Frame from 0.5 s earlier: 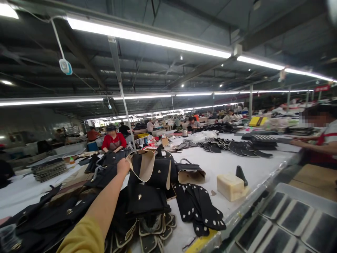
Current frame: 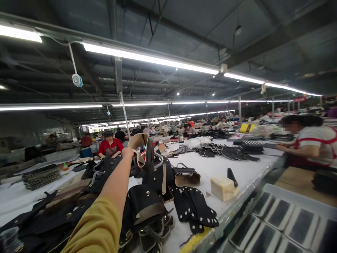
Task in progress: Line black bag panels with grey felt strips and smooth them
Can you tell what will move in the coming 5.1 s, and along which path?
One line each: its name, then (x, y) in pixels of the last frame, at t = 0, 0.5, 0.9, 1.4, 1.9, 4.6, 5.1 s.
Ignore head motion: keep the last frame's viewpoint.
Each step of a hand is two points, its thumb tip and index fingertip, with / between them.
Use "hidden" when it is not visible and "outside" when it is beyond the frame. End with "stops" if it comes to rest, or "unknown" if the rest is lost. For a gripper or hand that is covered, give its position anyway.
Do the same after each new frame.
black bag shell with beige lining: (160, 168) (178, 163) (274, 241) outside hidden hidden hidden

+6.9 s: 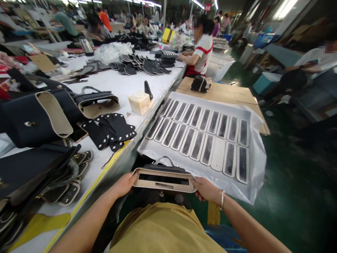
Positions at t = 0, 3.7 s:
black bag shell with beige lining: (164, 181) (197, 180)
left hand: (140, 174)/(137, 181) (226, 153)/(221, 116)
right hand: (190, 179)/(191, 187) (287, 142)/(279, 141)

